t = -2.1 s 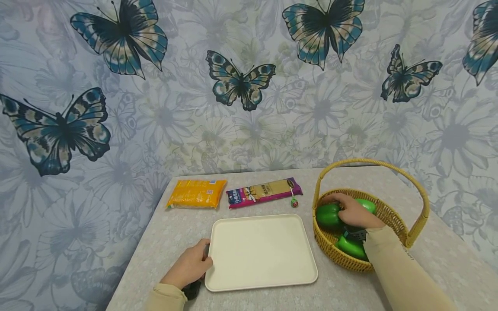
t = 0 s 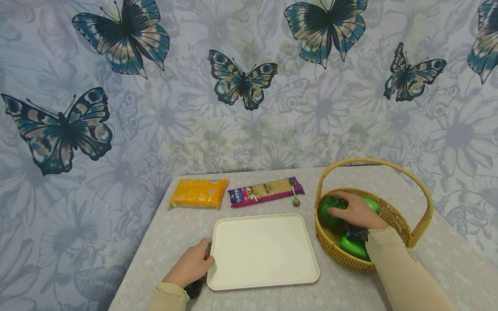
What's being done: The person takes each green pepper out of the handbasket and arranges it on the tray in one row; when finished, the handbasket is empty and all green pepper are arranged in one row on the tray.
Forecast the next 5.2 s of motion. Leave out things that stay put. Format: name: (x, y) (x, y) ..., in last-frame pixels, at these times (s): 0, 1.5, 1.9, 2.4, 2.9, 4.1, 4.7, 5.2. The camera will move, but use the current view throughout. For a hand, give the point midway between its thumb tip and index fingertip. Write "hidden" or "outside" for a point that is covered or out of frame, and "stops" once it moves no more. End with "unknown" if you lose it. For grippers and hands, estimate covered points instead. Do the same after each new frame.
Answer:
dark green bell pepper: (331, 213) (335, 210) (279, 226) (234, 229) (224, 226) stops
right hand: (320, 203) (321, 202) (265, 222) (222, 227) (210, 225) (224, 207) (323, 188) (352, 189)

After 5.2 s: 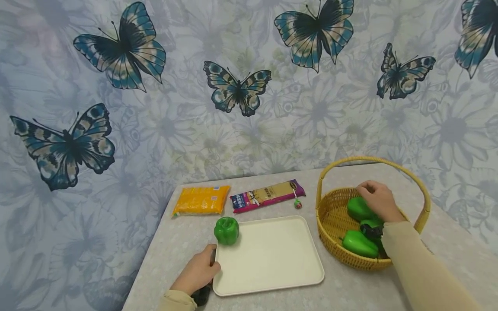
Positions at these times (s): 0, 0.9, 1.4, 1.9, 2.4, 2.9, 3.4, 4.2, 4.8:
green bell pepper: (360, 208) (349, 211) (345, 210) (344, 206) (345, 206) (347, 208) (347, 209) (345, 210) (346, 205)
right hand: (350, 188) (338, 200) (334, 205) (337, 198) (336, 196) (335, 200) (333, 201) (334, 202) (334, 195)

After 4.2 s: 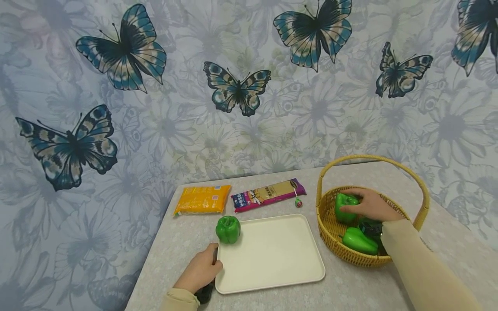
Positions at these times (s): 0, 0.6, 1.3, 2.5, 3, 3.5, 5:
green bell pepper: (347, 207) (347, 202) (333, 213) (251, 225) stops
right hand: (335, 200) (335, 194) (317, 206) (237, 219) (237, 220) (236, 220) (329, 214)

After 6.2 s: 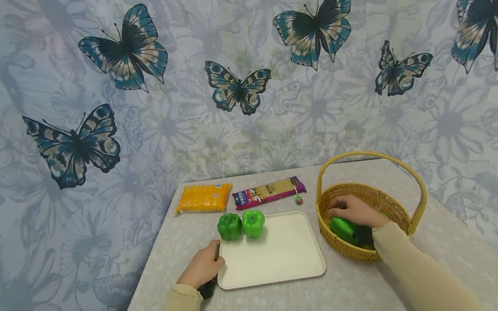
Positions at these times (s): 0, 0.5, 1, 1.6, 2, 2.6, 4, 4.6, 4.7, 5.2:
green bell pepper: (344, 231) (342, 223) (340, 216) (337, 214) (336, 213) (338, 203) (277, 218) stops
right hand: (322, 210) (324, 203) (327, 199) (321, 206) (321, 208) (323, 198) (264, 216) (263, 217) (263, 216) (303, 199)

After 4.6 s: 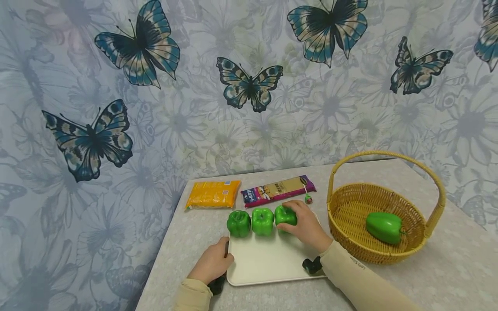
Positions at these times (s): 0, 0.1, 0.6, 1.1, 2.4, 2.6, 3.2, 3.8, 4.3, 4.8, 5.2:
green bell pepper: (384, 227) (384, 227) (384, 227) (384, 227) (380, 215) (378, 214) (378, 213) (376, 210) (379, 207) stops
right hand: (273, 215) (274, 215) (314, 198) (350, 208) (348, 198) (345, 203) (345, 207) (347, 210) (350, 195) (348, 193) (346, 198)

